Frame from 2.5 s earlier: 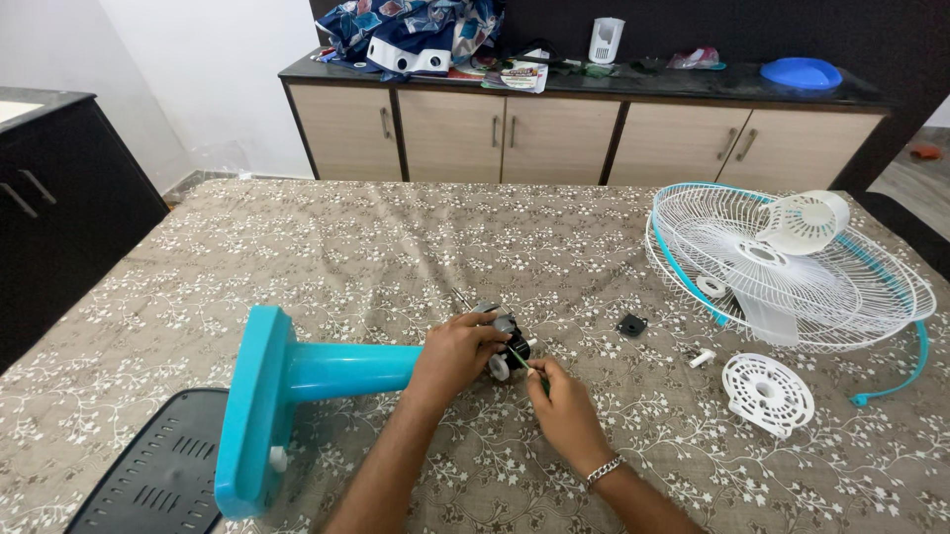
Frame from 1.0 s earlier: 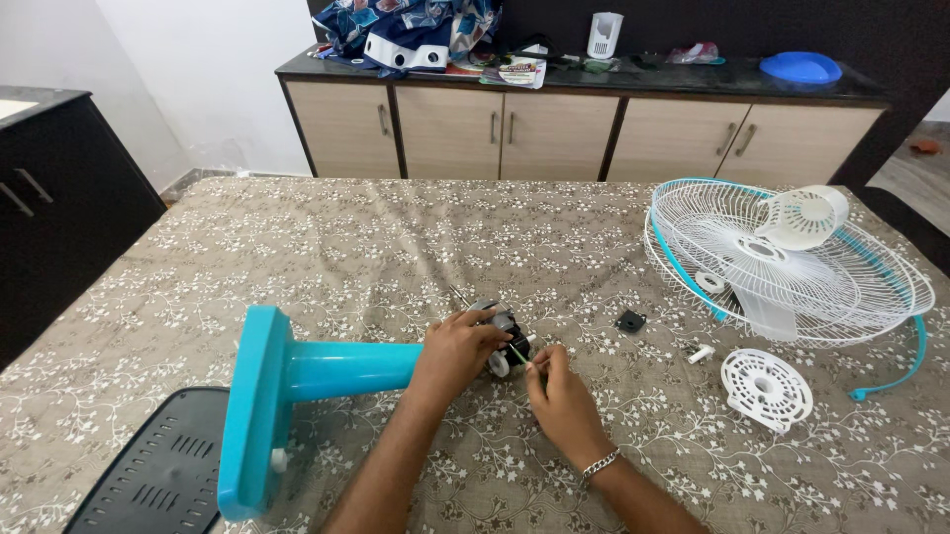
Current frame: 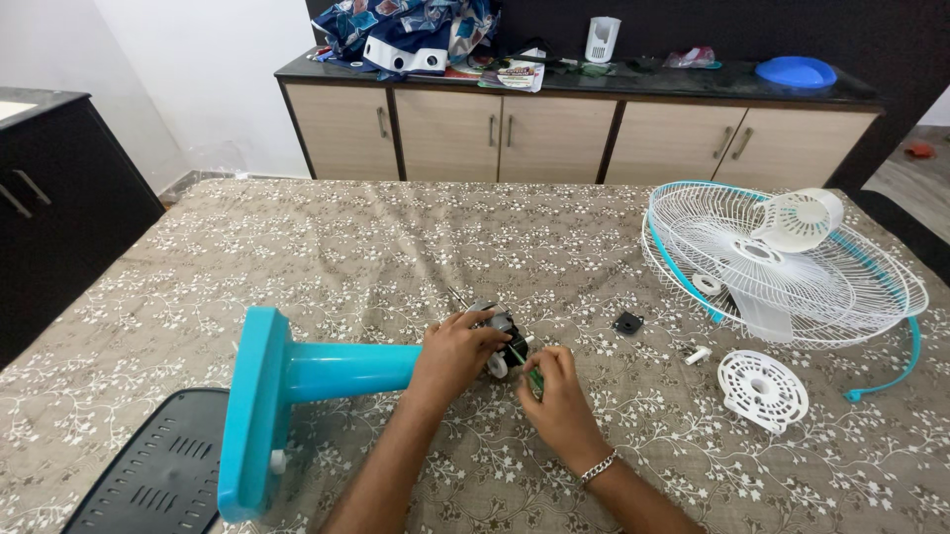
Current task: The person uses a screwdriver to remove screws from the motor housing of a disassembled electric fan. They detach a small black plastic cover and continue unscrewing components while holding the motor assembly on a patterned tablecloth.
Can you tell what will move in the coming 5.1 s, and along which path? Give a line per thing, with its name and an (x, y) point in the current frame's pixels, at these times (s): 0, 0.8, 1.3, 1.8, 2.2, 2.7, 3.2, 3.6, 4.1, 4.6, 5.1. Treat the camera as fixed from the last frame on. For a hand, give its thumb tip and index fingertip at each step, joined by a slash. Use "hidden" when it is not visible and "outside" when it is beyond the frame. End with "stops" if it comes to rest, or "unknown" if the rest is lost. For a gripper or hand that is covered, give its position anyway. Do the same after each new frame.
green screwdriver: (530, 371) (529, 366) (534, 369) (532, 368) (540, 354) (555, 351) (544, 354) (546, 363) (554, 364) (581, 360) (650, 340)
metal fan motor: (500, 338) (502, 339) (503, 340) (503, 340) (504, 340) (505, 338) (505, 341) (504, 343) (487, 323) stops
left hand: (498, 345)/(502, 339) (499, 343)/(503, 340) (498, 346)/(505, 336) (499, 344)/(505, 328) (500, 343)/(499, 336) (499, 344)/(502, 333) (492, 337)/(503, 323) (485, 339)/(502, 324) (522, 364)/(529, 350) (530, 375)/(535, 367) (505, 373)/(506, 364)
right hand: (525, 380)/(530, 372) (535, 370)/(541, 360) (531, 377)/(539, 371) (532, 371)/(528, 362) (543, 355)/(537, 343) (555, 353)/(546, 370) (540, 357)/(541, 378) (530, 366)/(529, 371) (537, 363)/(530, 364) (558, 366)/(556, 367) (641, 343)/(649, 339)

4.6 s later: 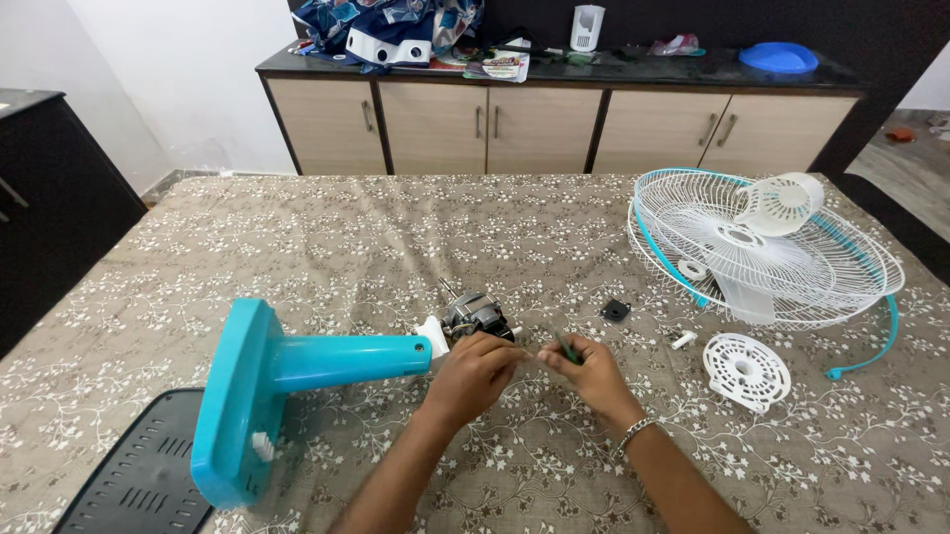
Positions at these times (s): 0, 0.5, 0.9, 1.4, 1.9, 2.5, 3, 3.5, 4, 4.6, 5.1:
green screwdriver: (567, 349) (635, 328) (659, 320) (543, 331) (531, 338) (546, 328) (543, 321) (547, 325) (526, 340) (469, 356) (458, 374)
teal fan stand: (278, 375) (278, 375) (278, 375) (278, 377) (285, 320) (305, 374) (302, 341) (312, 335) (294, 315) (303, 326) (309, 336)
metal fan motor: (477, 317) (477, 317) (477, 317) (479, 326) (476, 321) (487, 317) (489, 314) (501, 318) (492, 339) stops
left hand: (517, 365)/(521, 357) (492, 363)/(492, 355) (477, 346)/(471, 344) (394, 349)/(399, 362) (375, 321)/(369, 320) (397, 354)/(374, 332) (383, 350)/(375, 323) (395, 337)/(384, 318) (373, 310)/(383, 320) (400, 341)/(392, 326) (416, 347)/(402, 317)
right hand: (545, 356)/(543, 357) (627, 331)/(634, 326) (643, 313)/(635, 323) (499, 347)/(528, 333) (495, 345)/(519, 347) (517, 324)/(537, 334) (513, 327)/(534, 332) (522, 330)/(544, 328) (519, 354)/(527, 338) (474, 364)/(473, 356) (468, 375)/(461, 394)

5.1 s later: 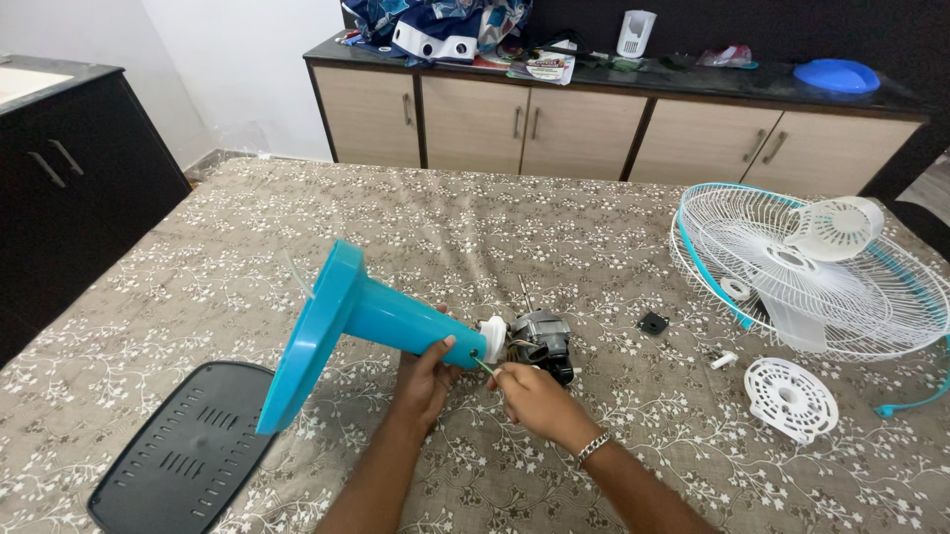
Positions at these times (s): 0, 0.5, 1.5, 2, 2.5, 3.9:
green screwdriver: (491, 372) (494, 372) (473, 347) hidden hidden hidden
right hand: (501, 374)/(492, 392) (503, 374)/(493, 392) (493, 352)/(497, 351) (470, 363)/(471, 351) (468, 359)/(465, 334) (477, 355)/(474, 338)

